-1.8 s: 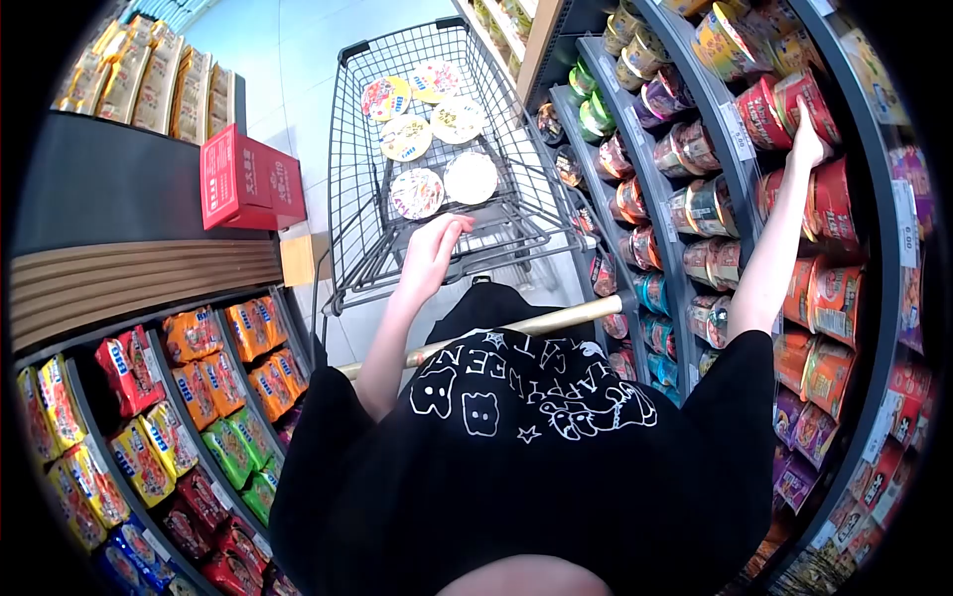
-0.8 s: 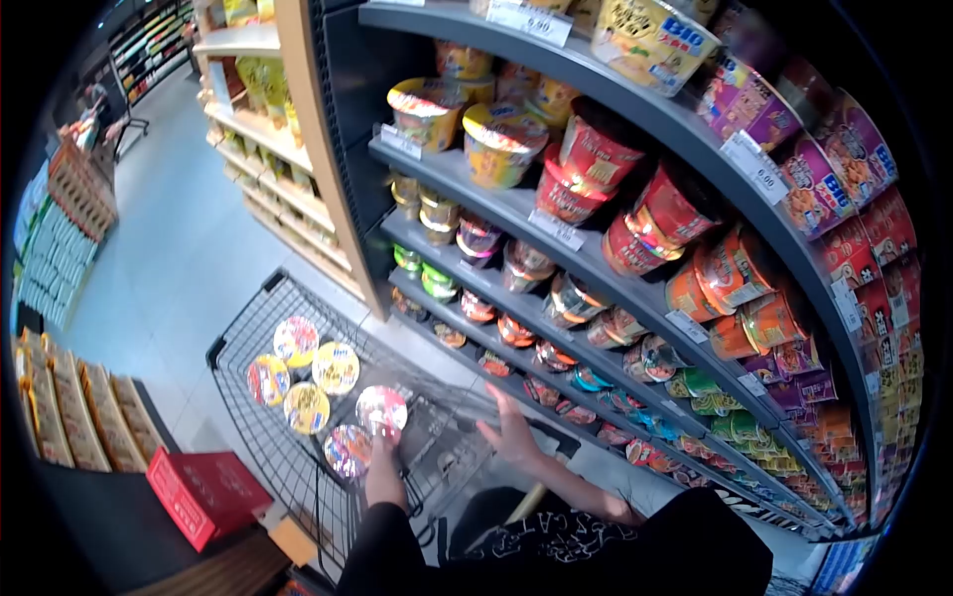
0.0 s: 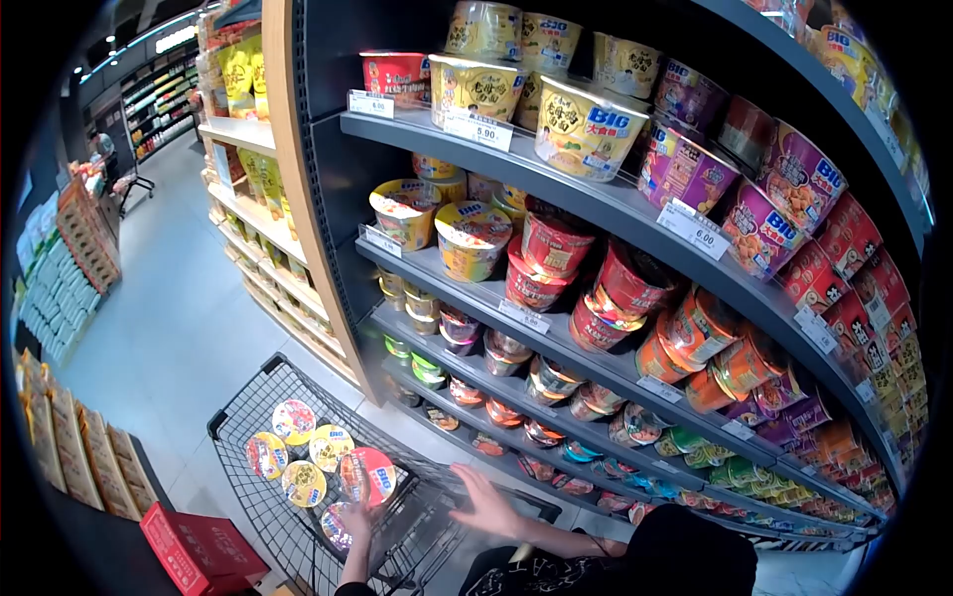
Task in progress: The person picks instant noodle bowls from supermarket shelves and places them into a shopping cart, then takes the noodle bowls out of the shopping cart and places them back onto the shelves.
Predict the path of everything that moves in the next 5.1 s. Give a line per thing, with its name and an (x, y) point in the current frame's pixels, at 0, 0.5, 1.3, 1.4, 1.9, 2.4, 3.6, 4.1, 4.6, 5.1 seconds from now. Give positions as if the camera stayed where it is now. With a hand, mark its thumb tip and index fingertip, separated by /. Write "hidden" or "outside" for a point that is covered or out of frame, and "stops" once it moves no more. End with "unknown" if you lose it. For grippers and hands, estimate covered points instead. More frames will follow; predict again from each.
wire shopping cart: (350, 480) (350, 480) (350, 480) (350, 480) (335, 537) (352, 493) (352, 493) (352, 493) (351, 490) (355, 500)
red BIG noodle bowl: (368, 477) (382, 499) (401, 24) (405, 25) (385, 81) (405, 24) stops
purple BIG noodle bowl: (340, 526) (340, 526) (340, 526) (340, 526) (340, 526) (343, 525) (344, 511) (396, 517) (711, 249) (714, 101)
left hand: (364, 502)/(363, 502) (373, 566)/(383, 551) (428, 543)/(431, 539) (428, 543)/(431, 539) (416, 544)/(420, 540) (323, 528)/(322, 532) (337, 521)/(334, 527) (353, 546)/(358, 543) (477, 542)/(473, 538) (480, 545)/(475, 542)
right hand: (451, 511)/(454, 466) (411, 531)/(416, 435) (379, 18)/(404, 33) (386, 18)/(412, 34) (318, 145)/(341, 105) (431, 528)/(420, 509) (429, 530)/(417, 503) (429, 562)/(435, 480) (699, 344)/(774, 250) (710, 99)/(754, 104)

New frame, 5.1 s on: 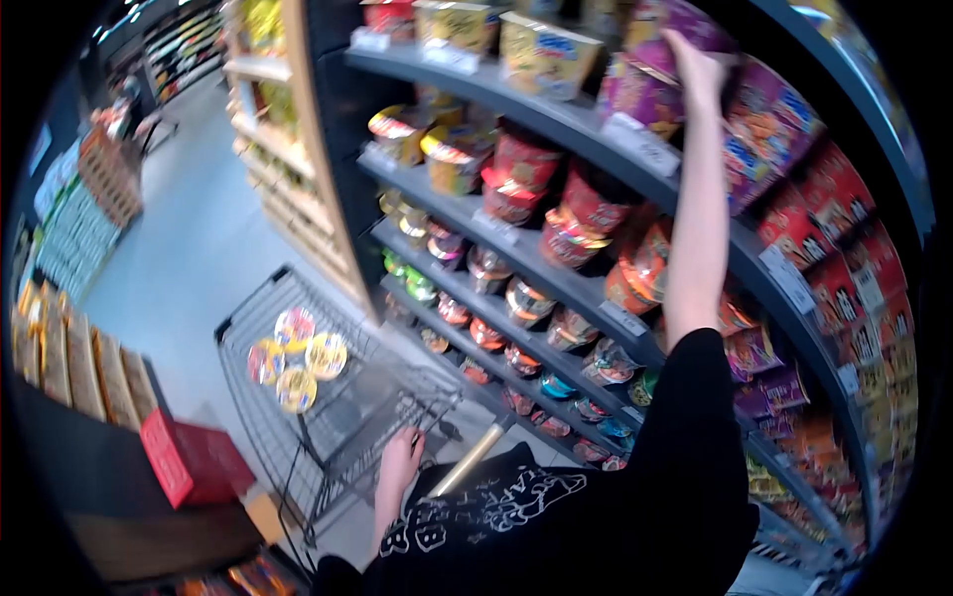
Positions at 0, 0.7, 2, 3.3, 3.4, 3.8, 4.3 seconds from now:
wire shopping cart: (335, 402) (321, 407) (250, 399) (247, 376) (240, 361) (280, 298) (280, 298)
purple BIG noodle bowl: (682, 37) (659, 43) stops
yellow and pink noodle bowl: (295, 329) (295, 329) (295, 329) (354, 386) (361, 390) (359, 391) (351, 360)
left hand: (422, 439)/(420, 436) (396, 444)/(395, 436) (233, 539)/(232, 546) (323, 470)/(291, 471) (314, 470)/(290, 470) (294, 457)/(277, 465) (368, 396)/(300, 351)
right hand: (667, 30)/(728, 43) (454, 377)/(462, 336) (326, 379)/(308, 356) (354, 380)/(371, 366) (354, 386)/(373, 370) (366, 387)/(374, 379) (374, 354)/(377, 330)

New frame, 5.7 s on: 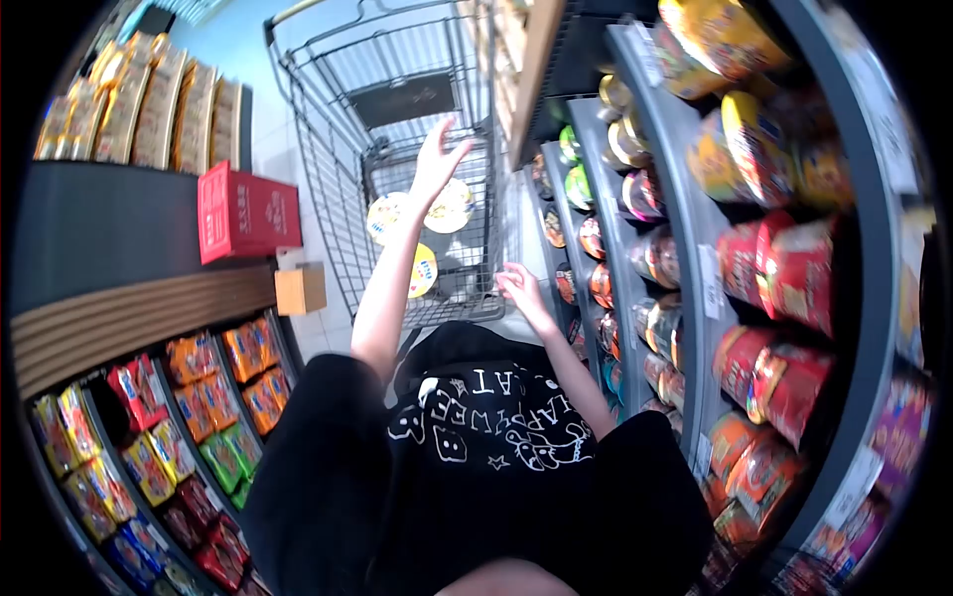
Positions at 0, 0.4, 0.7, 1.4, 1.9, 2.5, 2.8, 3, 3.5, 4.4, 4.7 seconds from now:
yellow noodle bowl with red lid picture: (418, 270) (413, 276) (412, 275) (696, 159) (780, 138) (788, 140) stops
pale yellow BIG noodle bowl: (389, 218) (389, 218) (389, 218) (389, 218) (392, 218) (395, 218) (401, 223) (399, 224) (384, 245) hidden hidden
left hand: (470, 150)/(450, 122) (400, 271)/(385, 264) (390, 265)/(381, 267) (636, 120)/(643, 64) (767, 92)/(765, 75) (396, 233)/(389, 232) (392, 236)/(394, 247) (396, 231)/(402, 231) (374, 259)/(375, 249) (411, 290)/(449, 284) (393, 265)/(421, 256)
right hand: (498, 276)/(501, 264) (425, 263)/(440, 245) (419, 269)/(426, 253) (625, 218)/(760, 223) (790, 135)/(844, 170) (538, 256)/(577, 234) (471, 316)/(493, 285) (487, 326)/(508, 297) (438, 289)/(465, 247) unknown

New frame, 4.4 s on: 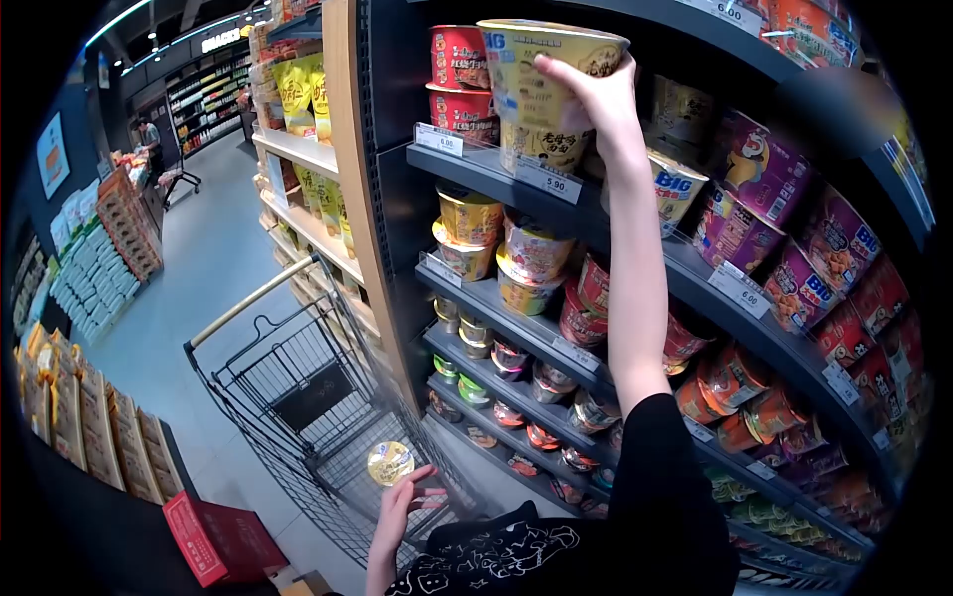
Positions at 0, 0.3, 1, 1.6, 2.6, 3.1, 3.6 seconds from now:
pale yellow BIG noodle bowl: (390, 462) (390, 462) (390, 462) (389, 467) (666, 135) (674, 108) (671, 105)
left hand: (409, 479)/(428, 469) (387, 481)/(400, 471) (399, 486)/(400, 494) (388, 486)/(394, 492) (376, 495)/(385, 499) (334, 520)/(312, 516) (329, 523)/(335, 526)
right hand: (541, 70)/(605, 54) (539, 63)/(563, 69) (460, 507)/(460, 475) (468, 520)/(472, 491) (627, 175)/(713, 141) (655, 108)/(709, 113) (458, 525)/(464, 515)

